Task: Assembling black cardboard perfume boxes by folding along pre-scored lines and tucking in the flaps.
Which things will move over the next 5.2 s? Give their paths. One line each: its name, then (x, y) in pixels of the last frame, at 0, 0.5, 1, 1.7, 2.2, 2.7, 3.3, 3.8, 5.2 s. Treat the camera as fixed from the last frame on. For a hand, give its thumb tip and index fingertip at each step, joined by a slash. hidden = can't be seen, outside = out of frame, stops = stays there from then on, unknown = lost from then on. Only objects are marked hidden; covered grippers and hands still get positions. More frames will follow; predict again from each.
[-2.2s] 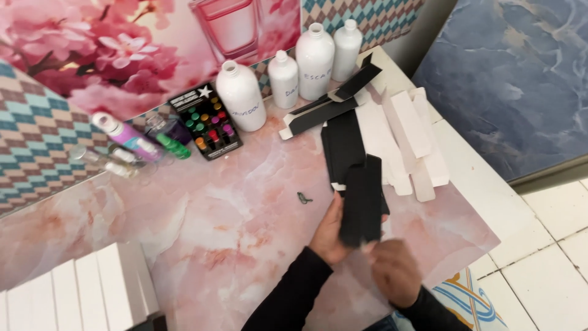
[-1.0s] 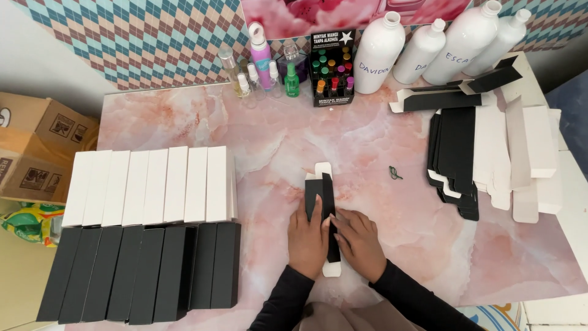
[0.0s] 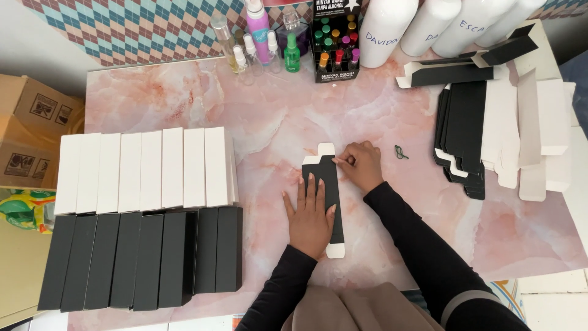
left hand: (334, 206)/(321, 183) (334, 205)/(321, 182) (333, 204)/(322, 182) (323, 229)/(311, 199) (323, 229)/(300, 195) (322, 228)/(294, 194) (328, 218)/(311, 181) (334, 200)/(321, 180) (325, 211)/(314, 182)
right hand: (335, 161)/(343, 162) (341, 199)/(347, 199) (343, 242)/(353, 244) (320, 176)/(317, 164) (313, 224)/(300, 202) (298, 171)/(289, 150) (300, 219)/(295, 196) (315, 254)/(306, 244) (326, 208)/(313, 194)

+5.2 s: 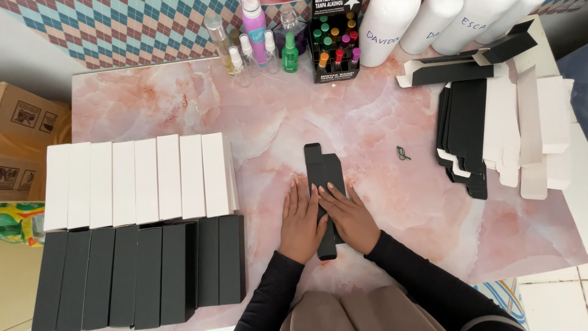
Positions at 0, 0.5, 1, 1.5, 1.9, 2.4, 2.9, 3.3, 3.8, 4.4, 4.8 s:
black cardboard perfume box: (325, 200) (326, 200) (327, 197) (324, 197) (325, 198) (327, 198) (327, 199) (326, 201) (323, 201) (332, 214) (335, 222)
left hand: (327, 215)/(314, 185) (332, 221)/(325, 192) (338, 223)/(323, 190) (337, 224)/(321, 191) (335, 224)/(322, 192) (337, 225)/(324, 192) (338, 225)/(313, 185) (340, 228)/(309, 182) (338, 223)/(307, 180) (329, 225)/(324, 198) (339, 235)/(315, 195)
right hand: (327, 212)/(314, 197) (318, 155)/(318, 132) (341, 216)/(345, 175) (326, 168)/(338, 132) (327, 178)/(329, 154) (331, 180)/(319, 168) (325, 185)/(313, 177) (322, 189)/(312, 178) (333, 191)/(336, 170) (340, 215)/(348, 202) (349, 215)/(354, 187)

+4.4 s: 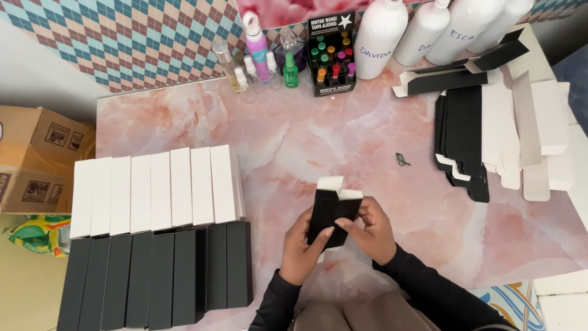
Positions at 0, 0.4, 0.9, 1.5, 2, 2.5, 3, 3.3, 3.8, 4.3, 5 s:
black cardboard perfume box: (333, 218) (335, 225) (329, 239) (322, 239) (315, 207) (317, 226) (320, 223) (327, 213) (333, 243) (335, 252) (330, 245)
left hand: (329, 228)/(325, 203) (339, 238)/(315, 200) (328, 236)/(313, 216) (317, 233)/(310, 217) (307, 234)/(310, 240) (315, 238)/(317, 238) (314, 247)/(304, 255) (298, 216)/(282, 187) (328, 236)/(320, 200) (329, 244)/(328, 226) (323, 234)/(314, 214)
right hand: (340, 219)/(348, 207) (348, 219)/(352, 191) (343, 219)/(345, 229) (334, 229)/(319, 213) (326, 239)/(319, 239) (336, 255)/(331, 260) (338, 261)/(336, 268) (319, 268)/(319, 272) (346, 218)/(342, 202) (348, 219)/(350, 218) (339, 228)/(331, 216)

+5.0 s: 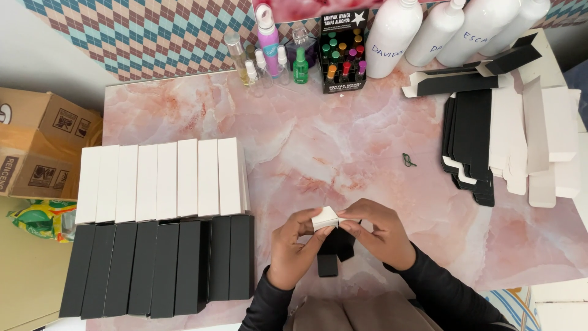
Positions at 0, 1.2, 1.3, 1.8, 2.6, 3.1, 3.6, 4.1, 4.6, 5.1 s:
black cardboard perfume box: (335, 242) (323, 229) (323, 231) (333, 217) (339, 207) (335, 210) (338, 216) (336, 215) (334, 214) (322, 212)
left hand: (328, 231)/(320, 211) (301, 224)/(301, 202) (296, 230)/(298, 195) (332, 229)/(326, 220) (336, 227)/(328, 197) (330, 230)/(328, 211) (338, 233)/(337, 213) (340, 233)/(340, 224) (335, 230)/(338, 224) (301, 218)/(284, 208)
right hand: (344, 226)/(337, 214) (349, 232)/(348, 236) (347, 239)/(349, 241) (347, 229)/(363, 202) (348, 225)/(352, 201) (346, 228)/(346, 209) (353, 233)/(351, 224) (358, 231)/(350, 227) (351, 235)/(347, 226) (334, 240)/(335, 207)

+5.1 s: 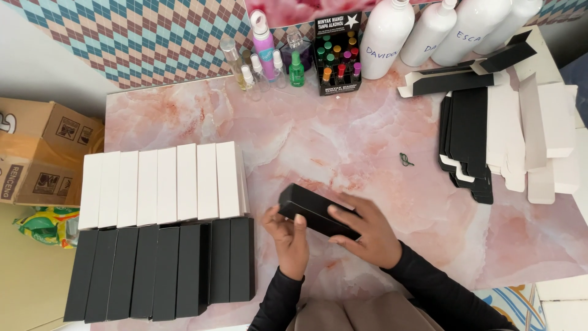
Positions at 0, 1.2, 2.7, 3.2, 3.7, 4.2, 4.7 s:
black cardboard perfume box: (319, 212) (341, 206) (343, 220) (340, 209) stops
left hand: (298, 219)/(281, 209) (334, 228)/(327, 203) (337, 233)/(341, 230) (335, 247)/(312, 203) (345, 248)/(329, 205) (344, 247)/(337, 211) (351, 252)/(331, 211)
right hand: (331, 239)/(331, 207) (347, 226)/(345, 200) (353, 233)/(349, 227) (350, 178)/(350, 160) (330, 204)/(334, 166) (335, 166)/(339, 177) (333, 222)/(334, 170)

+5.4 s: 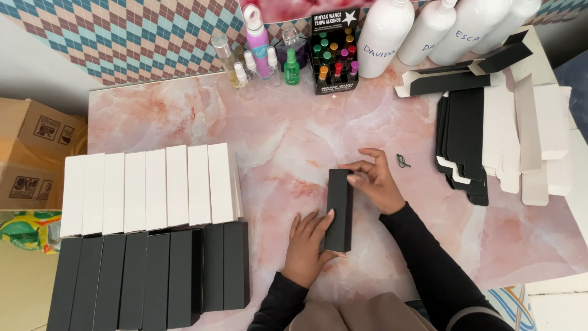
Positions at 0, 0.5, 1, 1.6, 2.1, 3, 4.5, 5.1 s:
black cardboard perfume box: (339, 211) (344, 211) (342, 210) (344, 210) (347, 212) (341, 209) (344, 211) (351, 214)
right hand: (350, 177)/(358, 155) (335, 199)/(343, 166) (355, 172)/(360, 159) (344, 171)/(349, 165) (345, 208)/(353, 166) (341, 219)/(343, 165) (359, 177)/(365, 167) (347, 176)/(351, 177)

